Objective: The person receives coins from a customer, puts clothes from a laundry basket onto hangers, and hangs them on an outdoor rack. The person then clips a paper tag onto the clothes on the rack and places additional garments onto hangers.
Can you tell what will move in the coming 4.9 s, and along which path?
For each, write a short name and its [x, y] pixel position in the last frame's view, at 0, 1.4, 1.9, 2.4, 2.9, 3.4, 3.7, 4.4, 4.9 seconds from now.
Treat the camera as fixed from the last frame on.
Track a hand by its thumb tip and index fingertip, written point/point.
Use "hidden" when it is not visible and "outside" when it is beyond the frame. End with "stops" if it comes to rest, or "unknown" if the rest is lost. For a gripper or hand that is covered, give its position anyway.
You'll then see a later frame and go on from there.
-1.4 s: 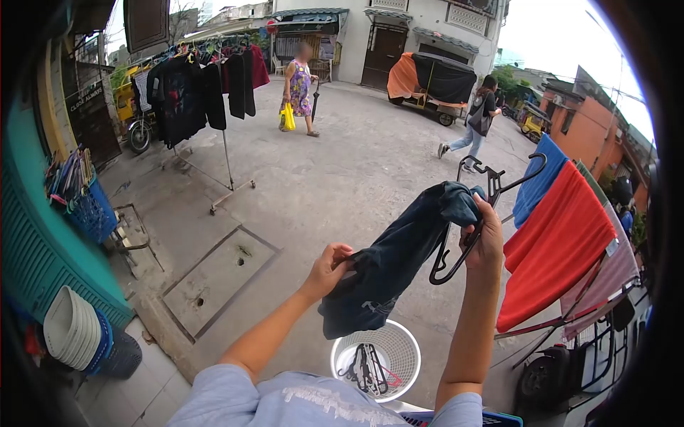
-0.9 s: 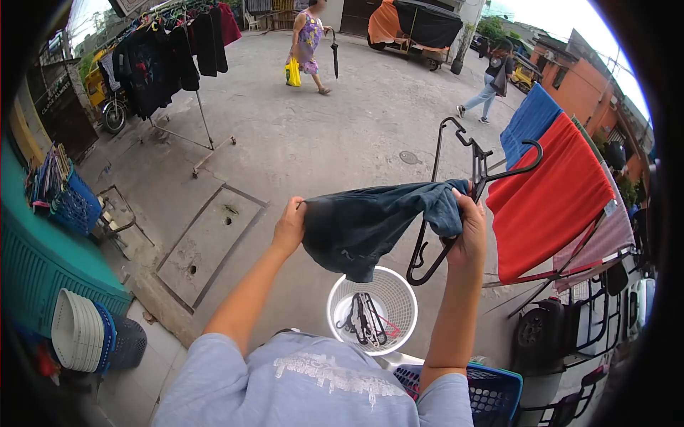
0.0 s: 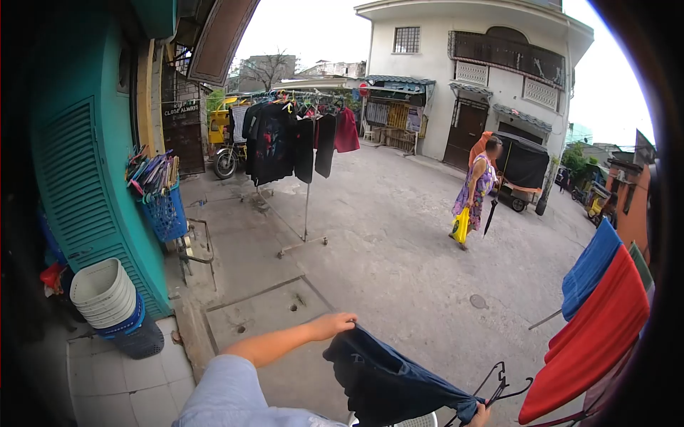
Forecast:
dark teal shirt: [385, 379] [397, 360] [387, 347] [414, 352] [423, 384] outside outside [398, 414] [338, 358]
black plastic hanger: [494, 393] [459, 346] [442, 329] [438, 327] [437, 360] [427, 410] [417, 406] [393, 377] [322, 304]
left hand: [344, 331]/[350, 330] [405, 325]/[408, 316] [392, 308]/[388, 303] [385, 308]/[383, 304] [400, 316]/[403, 315] [434, 376]/[438, 374] [426, 359]/[431, 356] [394, 337]/[398, 332] [305, 274]/[314, 267]
right hand: [479, 399]/[476, 398] [461, 354]/[472, 352] [423, 387]/[431, 384] [453, 379]/[459, 380] [456, 413]/[464, 411] outside unknown

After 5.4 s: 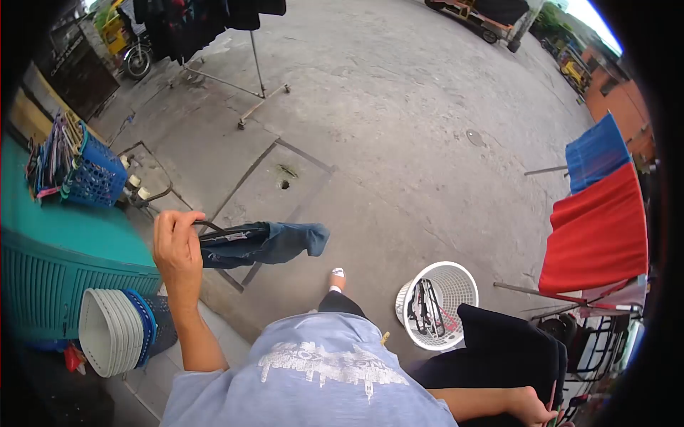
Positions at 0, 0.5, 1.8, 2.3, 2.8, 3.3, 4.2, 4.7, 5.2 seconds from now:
dark teal shirt: [267, 243] [160, 201] [148, 97] [133, 83] [125, 77] [125, 39] [154, 8] [132, 5] [132, 5]
black plastic hanger: [230, 233] [116, 193] [138, 65] [119, 59] [121, 47] [122, 13] outside outside outside
purple-gray shirt on green hanger: [502, 358] [385, 129] [151, 61] [129, 64] [121, 57] [128, 38] [120, 26] [134, 14] [149, 2]
black shirt on pink hanger: [524, 352] [456, 149] [179, 117] [168, 102] [153, 82] [159, 61] [159, 48] [165, 15] outside
left hand: [190, 229]/[198, 217] [83, 196]/[79, 189] [130, 56]/[135, 56] [118, 60]/[117, 59] [119, 51]/[120, 49] [118, 17]/[122, 13] outside outside outside
right hand: [560, 416]/[563, 416] [482, 94]/[486, 98] [141, 69]/[142, 71] [124, 66]/[126, 67] [123, 46]/[124, 47] [131, 29]/[134, 29] [128, 12]/[132, 11] outside outside

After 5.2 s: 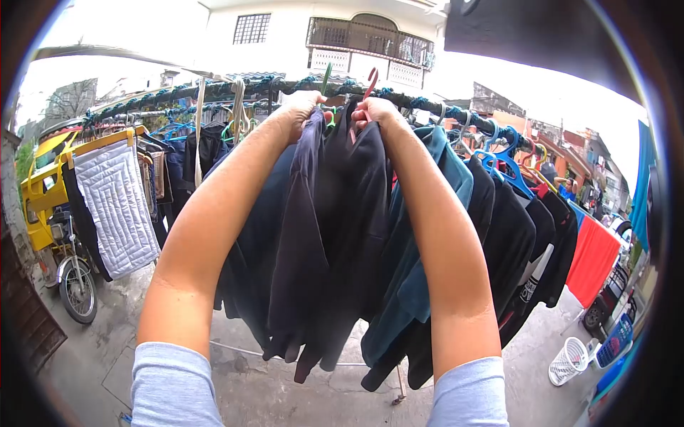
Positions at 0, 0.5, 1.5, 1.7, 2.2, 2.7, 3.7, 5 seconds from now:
purple-gray shirt on green hanger: [299, 235] [309, 241] [239, 218] [239, 218] [239, 218] [239, 218] hidden hidden
black shirt on pink hanger: [351, 235] [374, 220] [379, 234] [392, 244] [392, 244] [392, 244] hidden hidden
left hand: [323, 99]/[322, 103] [322, 112]/[326, 120] [297, 152]/[288, 138] [305, 179]/[296, 166] [369, 360]/[371, 360] [496, 425]/[504, 420] [560, 362]/[564, 362] [613, 340]/[614, 340]
right hand: [357, 103]/[349, 109] [359, 109]/[358, 111] [380, 86]/[383, 94] [357, 83]/[359, 86] [462, 254]/[456, 237] [599, 378]/[601, 368] [565, 397]/[563, 397] [615, 358]/[613, 360]

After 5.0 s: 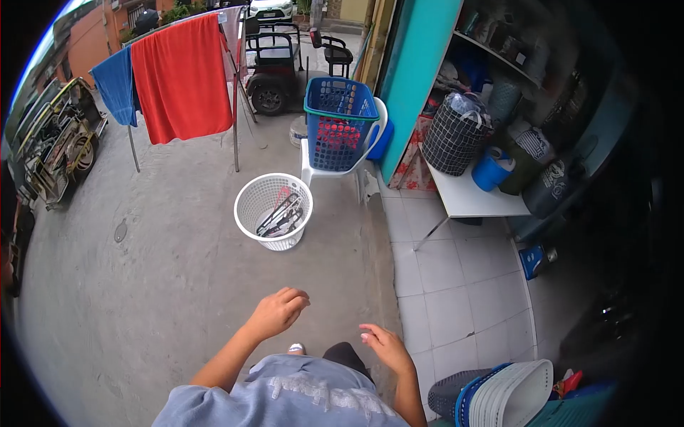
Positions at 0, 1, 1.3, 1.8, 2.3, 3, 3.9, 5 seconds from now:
round white laundry basket: [274, 211] [274, 211] [274, 211] [274, 211] [266, 208] [277, 143] [279, 145] [287, 191]
bunch of black, white and red hangers: [280, 215] [280, 215] [280, 215] [280, 215] [280, 215] [275, 237] [277, 186] [333, 114]
left hand: [300, 310]/[306, 306] [337, 156]/[338, 155] [311, 181]/[311, 183] [298, 214]/[302, 230] [280, 221]/[279, 227] [294, 145]/[286, 147] [292, 153]/[287, 152] [334, 194]/[330, 199]
right hand: [365, 336]/[362, 330] [368, 133]/[364, 134] [352, 120]/[348, 121] [346, 168]/[345, 172] [350, 174]/[349, 179] [282, 175]/[278, 170] [292, 149]/[293, 150] [325, 83]/[324, 79]

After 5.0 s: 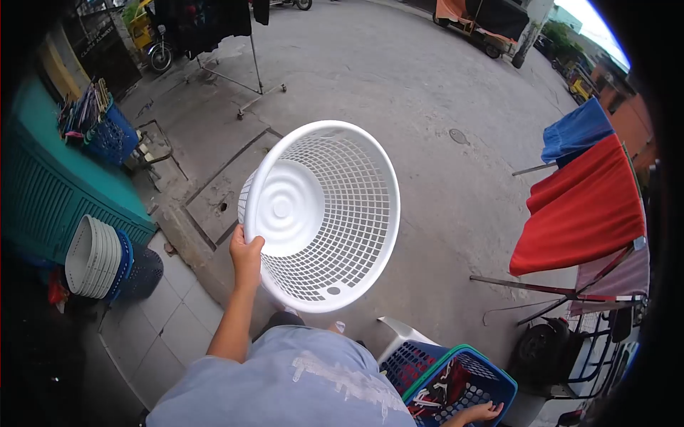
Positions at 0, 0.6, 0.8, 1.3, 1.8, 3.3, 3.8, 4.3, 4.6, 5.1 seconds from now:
round white laundry basket: [318, 216] [136, 231] [103, 256] [76, 317] [76, 354] [63, 329] [81, 320] [81, 316] [81, 316] [90, 319]
white paper tag: hidden hidden hidden hidden hidden hidden [81, 353] [92, 353] [88, 350] [68, 331]
left hand: [261, 239]/[258, 228] [127, 268]/[125, 265] [103, 289]/[100, 286] [81, 343]/[77, 344] [79, 374]/[79, 378] [65, 349]/[68, 348] [78, 347]/[82, 347] [90, 351]/[94, 352] [86, 346]/[90, 347] [66, 330]/[67, 329]
right hand: [491, 401]/[500, 402] [293, 214]/[292, 209] [230, 202]/[229, 202] [141, 177]/[141, 179] [104, 267]/[108, 269] [69, 324]/[72, 325] [81, 322]/[84, 321] [83, 320]/[85, 315] [83, 320]/[84, 315] [92, 319]/[94, 315]

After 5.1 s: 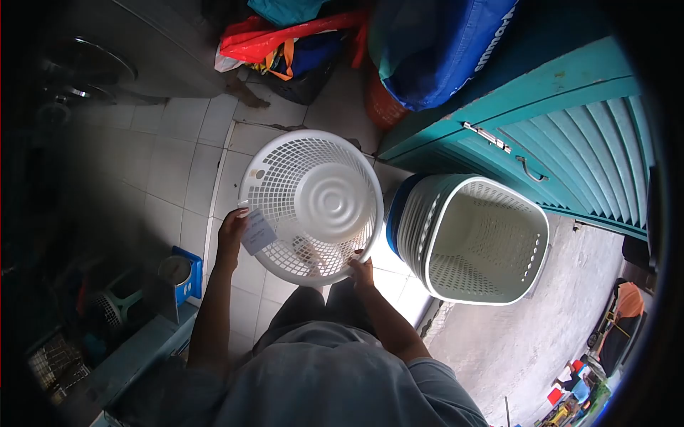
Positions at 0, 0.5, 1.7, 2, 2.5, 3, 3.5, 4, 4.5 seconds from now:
round white laundry basket: [312, 207] [331, 179] [354, 217] [354, 217] [354, 217] [354, 217] hidden hidden hidden
white paper tag: [256, 232] [241, 218] [419, 399] [442, 418] [486, 407] [538, 374] [574, 339] [599, 319] [633, 273]
left hand: [248, 221]/[248, 211] [239, 219]/[233, 211] [418, 397]/[426, 403] [444, 412]/[449, 414] [482, 401]/[491, 397] [535, 369]/[536, 366] [570, 336]/[572, 331] [595, 315]/[597, 311] [633, 272]/[634, 269]
right hand: [349, 262]/[356, 253] [357, 225]/[363, 221] [427, 399]/[428, 391] [450, 421]/[450, 419] [489, 415]/[489, 415] [542, 382]/[543, 383] [580, 345]/[580, 344] [605, 322]/[605, 322] [639, 280]/[639, 280]

